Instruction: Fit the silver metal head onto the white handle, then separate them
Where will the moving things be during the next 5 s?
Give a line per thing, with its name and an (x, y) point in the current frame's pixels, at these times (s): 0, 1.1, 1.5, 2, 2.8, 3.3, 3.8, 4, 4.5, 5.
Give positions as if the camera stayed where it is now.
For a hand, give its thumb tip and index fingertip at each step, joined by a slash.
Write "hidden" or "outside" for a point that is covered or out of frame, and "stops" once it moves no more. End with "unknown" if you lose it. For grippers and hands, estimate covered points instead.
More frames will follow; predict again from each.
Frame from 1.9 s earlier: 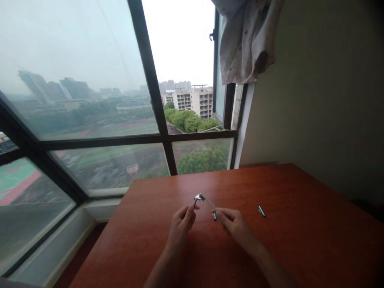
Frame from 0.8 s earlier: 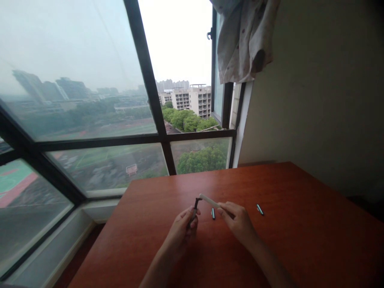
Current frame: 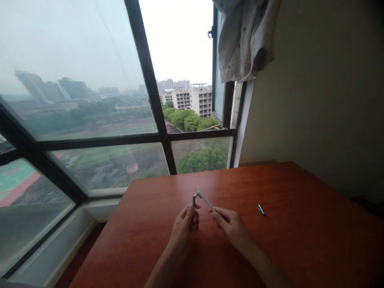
white toothbrush: (211, 206) (215, 208) (218, 206) (217, 207) (218, 207) (219, 205) (215, 210) stops
right hand: (213, 212)/(209, 218) (220, 211)/(218, 217) (222, 209)/(218, 212) (222, 209)/(218, 212) (221, 211)/(218, 212) (223, 209)/(220, 208) (221, 213)/(218, 214) (222, 210)/(219, 210) (222, 210)/(219, 210) (221, 212)/(218, 213)

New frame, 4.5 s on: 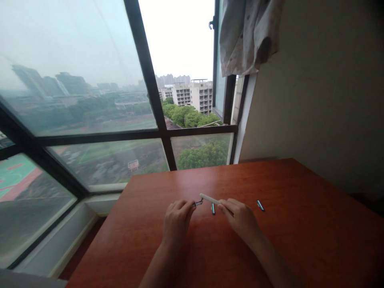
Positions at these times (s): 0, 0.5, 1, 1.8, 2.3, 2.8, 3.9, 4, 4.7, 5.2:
left hand: (193, 207)/(194, 204) (194, 208)/(194, 204) (193, 207)/(194, 204) (195, 206)/(197, 204) (195, 206)/(198, 206) (194, 205)/(199, 205) (192, 202)/(198, 202) (193, 204)/(199, 203) (196, 207)/(200, 208) (196, 207)/(199, 213)

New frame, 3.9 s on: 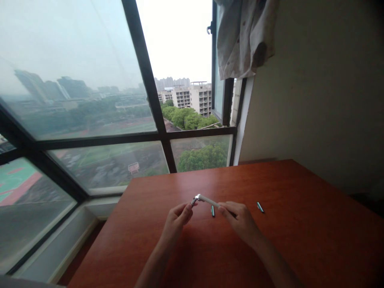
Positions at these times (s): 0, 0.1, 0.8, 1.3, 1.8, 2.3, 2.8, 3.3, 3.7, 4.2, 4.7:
left hand: (191, 205)/(198, 204) (193, 206)/(199, 206) (196, 209)/(200, 211) (196, 210)/(199, 215) (193, 208)/(198, 208) (193, 207)/(198, 206) (195, 208)/(198, 207) (197, 211)/(202, 211) (193, 207)/(199, 204) (193, 206)/(199, 205) (197, 208)/(201, 204)
right hand: (220, 208)/(217, 214) (221, 206)/(217, 212) (221, 206)/(218, 211) (222, 207)/(220, 213) (223, 206)/(219, 210) (223, 206)/(219, 212) (222, 209)/(218, 212) (223, 206)/(219, 210) (222, 208)/(218, 216) (222, 206)/(218, 212) (222, 206)/(219, 206)

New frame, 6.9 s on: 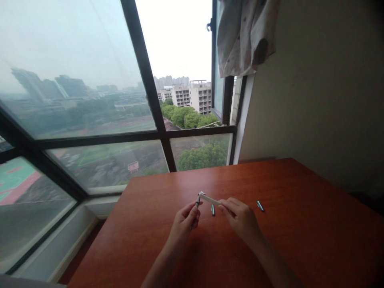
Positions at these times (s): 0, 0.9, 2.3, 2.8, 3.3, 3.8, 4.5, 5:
left hand: (199, 208)/(203, 203) (197, 207)/(203, 207) (196, 205)/(198, 212) (200, 209)/(203, 217) stops

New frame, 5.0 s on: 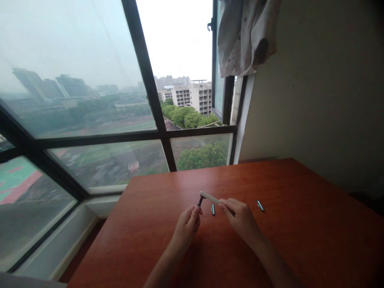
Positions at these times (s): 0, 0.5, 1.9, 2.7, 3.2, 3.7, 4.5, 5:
silver and black razor handle: (199, 205) (201, 213) (194, 206) stops
white toothbrush: (217, 202) (216, 201) (210, 207) stops
right hand: (221, 205)/(218, 206) (220, 204)/(216, 207) (212, 212)/(209, 222) (211, 213)/(206, 220) (212, 211)/(206, 219) (211, 213)/(209, 224) (210, 214)/(210, 224) (211, 213)/(205, 221)

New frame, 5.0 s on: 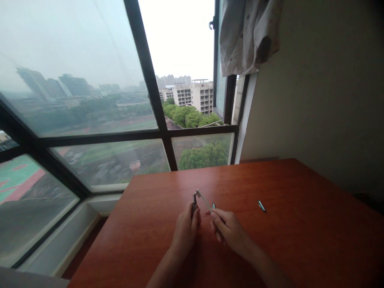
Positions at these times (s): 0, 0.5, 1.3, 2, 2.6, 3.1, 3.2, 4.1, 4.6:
white toothbrush: (210, 207) (212, 203) (212, 204) (214, 203) (213, 202) (213, 203) (215, 201) stops
left hand: (199, 210)/(200, 215) (201, 211)/(201, 217) (202, 209)/(201, 215) (195, 206)/(197, 205) (193, 204)/(195, 202) (193, 203)/(195, 201) (195, 205)/(197, 202) (194, 204)/(196, 204) (193, 204)/(196, 199)
right hand: (212, 213)/(206, 220) (213, 210)/(209, 219) (214, 210)/(210, 214) (218, 207)/(216, 217) (217, 208)/(213, 214) (217, 208)/(214, 216) (219, 207)/(214, 214) (222, 207)/(216, 210) (222, 208)/(217, 208)

